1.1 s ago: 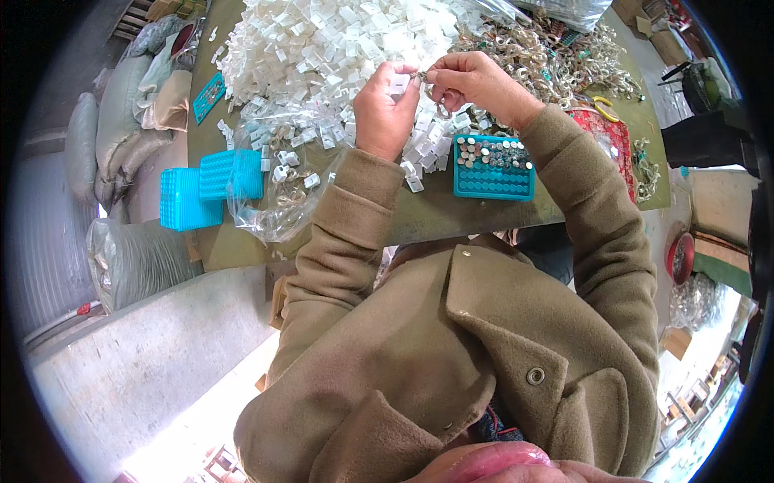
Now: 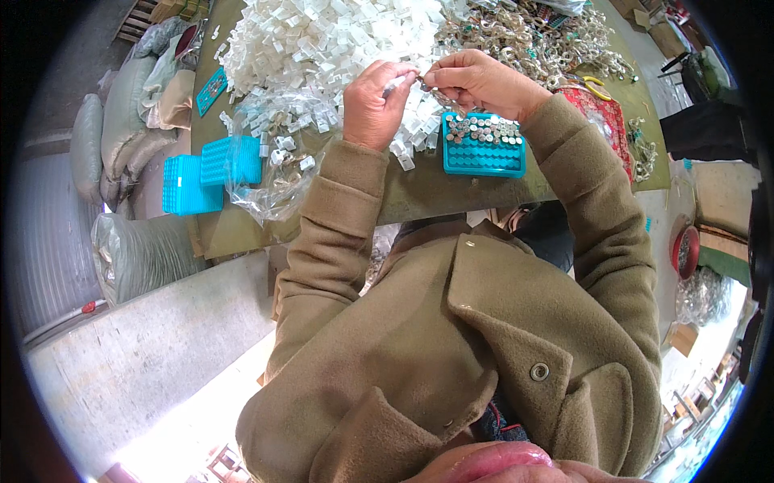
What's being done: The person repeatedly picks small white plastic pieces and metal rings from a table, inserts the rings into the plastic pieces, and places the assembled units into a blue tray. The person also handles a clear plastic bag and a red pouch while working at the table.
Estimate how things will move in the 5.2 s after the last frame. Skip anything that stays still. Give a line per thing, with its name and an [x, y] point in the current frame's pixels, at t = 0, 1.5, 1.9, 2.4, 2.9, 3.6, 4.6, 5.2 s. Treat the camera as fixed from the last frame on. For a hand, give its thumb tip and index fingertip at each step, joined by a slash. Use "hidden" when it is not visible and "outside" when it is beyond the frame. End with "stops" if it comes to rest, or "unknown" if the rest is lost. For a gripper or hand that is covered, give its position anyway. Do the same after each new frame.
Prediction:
small white plastic piece: [394, 82] [370, 71] [367, 70] [367, 66] [404, 103] [444, 172] [445, 147] [465, 137]
metal ring piece with cord: [424, 81] [420, 76] [424, 81] [464, 83] [461, 103] [474, 164] [464, 175] [474, 170]
left hand: [412, 72]/[411, 71] [400, 69]/[398, 66] [389, 66]/[395, 64] [395, 64]/[396, 64] [433, 112]/[442, 103] [468, 174]/[466, 174] [445, 151]/[468, 151] [460, 164]/[462, 139]
right hand: [430, 77]/[431, 91] [430, 70]/[423, 79] [435, 70]/[423, 79] [461, 63]/[456, 62] [463, 104]/[467, 100] [480, 169]/[482, 164] [470, 181]/[470, 178] [481, 172]/[475, 172]

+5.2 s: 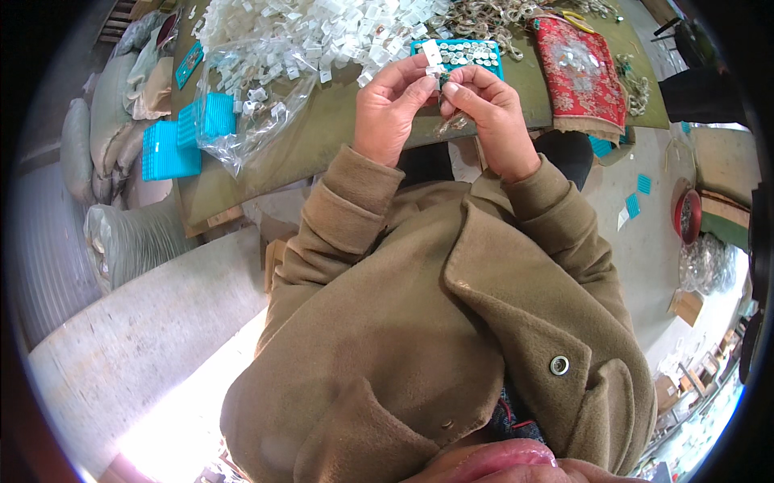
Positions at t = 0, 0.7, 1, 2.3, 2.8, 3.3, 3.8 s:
small white plastic piece: [432, 53] [445, 54] [425, 60] [426, 70] [431, 72] [439, 73] [439, 76]
metal ring piece with cord: [444, 85] [446, 81] [440, 83] [463, 111] [468, 109] stops
left hand: [427, 79]/[429, 57] [435, 84]/[436, 61] [426, 78]/[432, 73] [424, 90]/[443, 85] [434, 92]/[451, 85] [441, 92]/[455, 88] [436, 95]/[452, 90]
right hand: [451, 84]/[446, 86] [453, 85]/[450, 83] [446, 89]/[444, 82] [656, 359]/[654, 344] [663, 434]/[678, 403] unknown

